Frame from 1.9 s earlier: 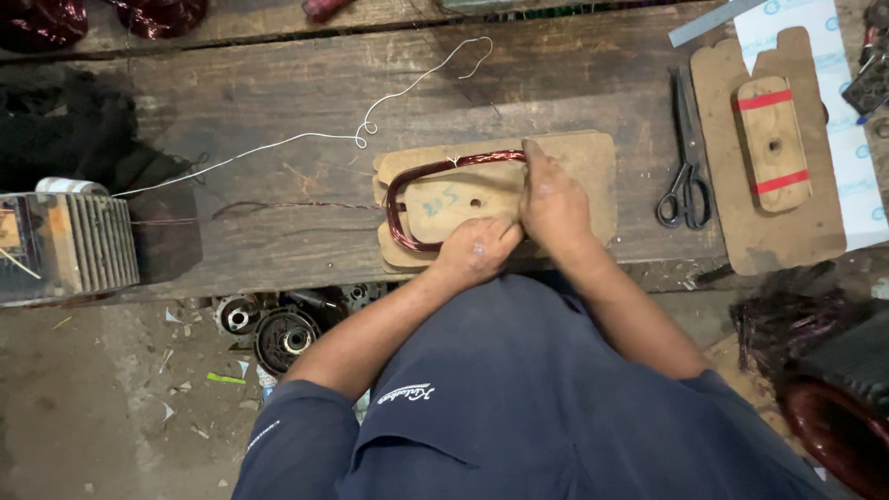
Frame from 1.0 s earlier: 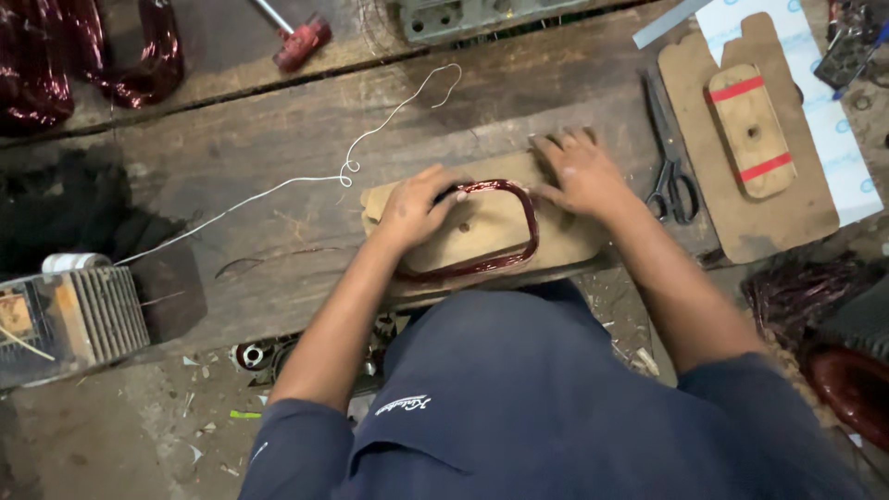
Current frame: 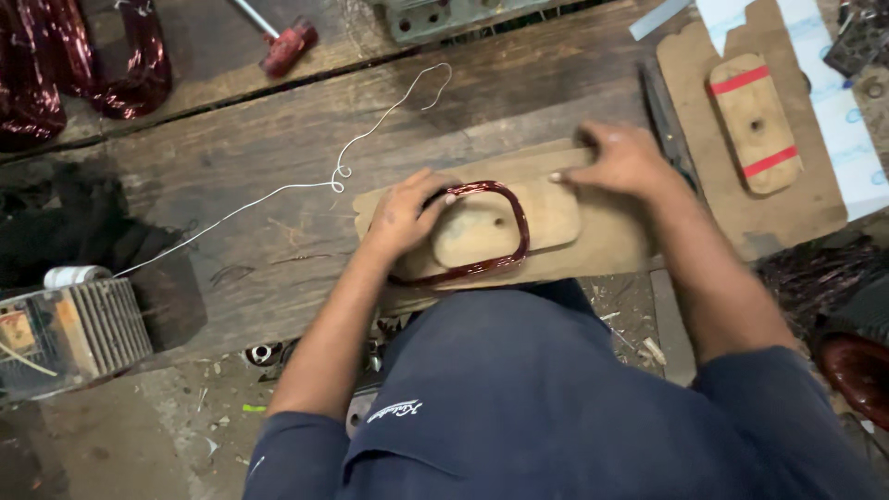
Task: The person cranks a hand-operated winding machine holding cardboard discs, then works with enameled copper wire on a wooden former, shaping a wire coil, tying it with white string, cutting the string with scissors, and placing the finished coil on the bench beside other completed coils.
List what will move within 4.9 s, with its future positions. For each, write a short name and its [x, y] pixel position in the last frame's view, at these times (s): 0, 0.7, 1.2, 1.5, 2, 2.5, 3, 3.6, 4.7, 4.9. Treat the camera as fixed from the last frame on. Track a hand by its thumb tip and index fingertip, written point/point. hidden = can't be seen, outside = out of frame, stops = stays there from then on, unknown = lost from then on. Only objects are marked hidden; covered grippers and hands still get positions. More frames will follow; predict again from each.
copper wire coil: [457, 233] [461, 231] [463, 230] [462, 235] [461, 232] [403, 217] [315, 208] [321, 93] [292, 44] [284, 43]
cardboard plate with green-marked wooden former: [508, 222] [770, 143] [771, 125] [771, 125] [771, 125] [771, 125] [771, 125] hidden hidden hidden
left hand: [449, 200]/[452, 182] [451, 195]/[454, 180] [455, 198]/[454, 184] [457, 204]/[453, 179] [401, 273]/[377, 270] [336, 257]/[333, 247] [246, 166]/[254, 157] outside outside outside
right hand: [565, 181]/[586, 136] [840, 183]/[865, 188] [613, 221]/[632, 177] [517, 229]/[504, 199] [519, 219]/[514, 208] [477, 203]/[472, 197] [392, 215]/[383, 199] [371, 125]/[372, 114] [339, 109]/[344, 92] [333, 106]/[336, 90]

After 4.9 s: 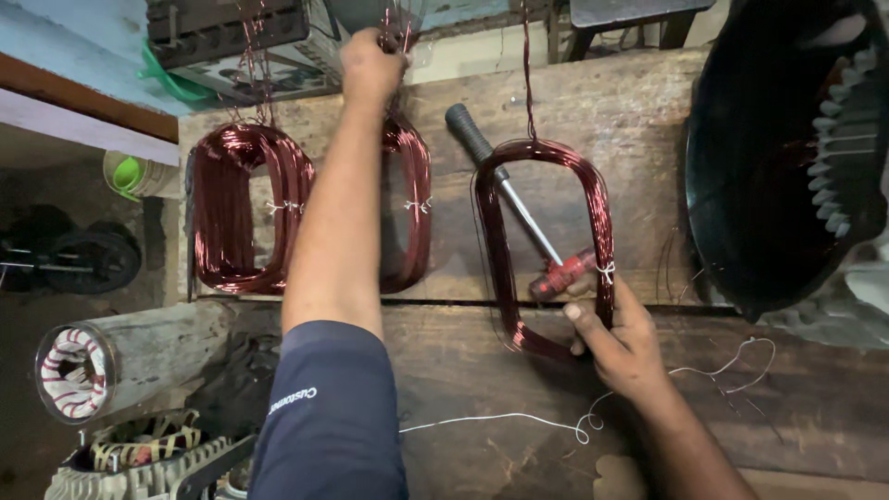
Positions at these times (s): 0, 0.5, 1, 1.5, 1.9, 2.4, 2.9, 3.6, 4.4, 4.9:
copper wire coil: [546, 247] [541, 250] [539, 253] [526, 246] [396, 180] [396, 190] [379, 206] stops
left hand: [407, 52]/[390, 36] [403, 41]/[398, 30] [400, 46]/[396, 34] [410, 53]/[389, 39] [378, 156]/[374, 142] [380, 168]/[359, 143] [295, 139]/[264, 129] [290, 57]/[278, 51] unknown
right hand: [573, 310]/[577, 288] [566, 305]/[564, 281] [565, 308]/[566, 287] [556, 293]/[556, 271] [443, 199]/[445, 191] [425, 217]/[466, 192] [433, 202]/[455, 172] [371, 220]/[367, 195] [358, 228]/[358, 208] [350, 229]/[356, 213]

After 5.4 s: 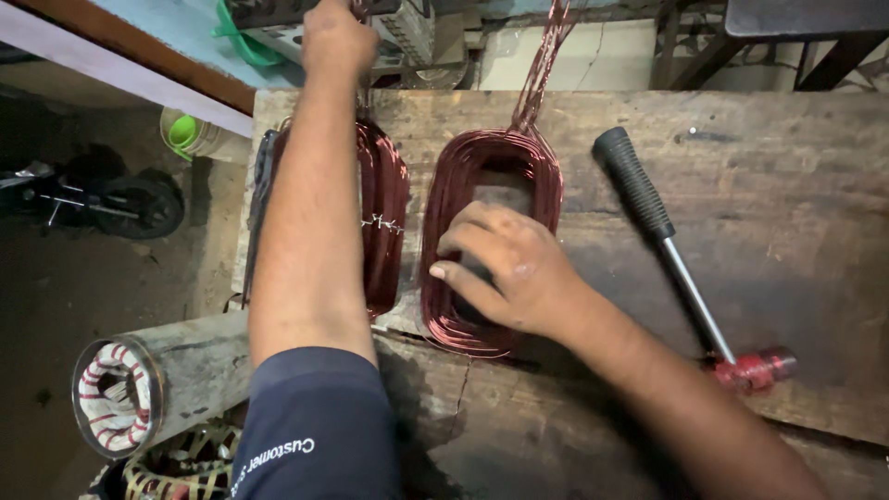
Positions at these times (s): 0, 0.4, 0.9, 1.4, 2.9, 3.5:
left hand: [363, 24]/[355, 15] [363, 47]/[341, 25] [361, 30]/[337, 29] [365, 30]/[331, 29] outside/[534, 424] outside
right hand: [441, 272]/[448, 253] [435, 281]/[444, 260] [429, 279]/[442, 260] [429, 277]/[441, 257] [691, 485]/[705, 457] outside

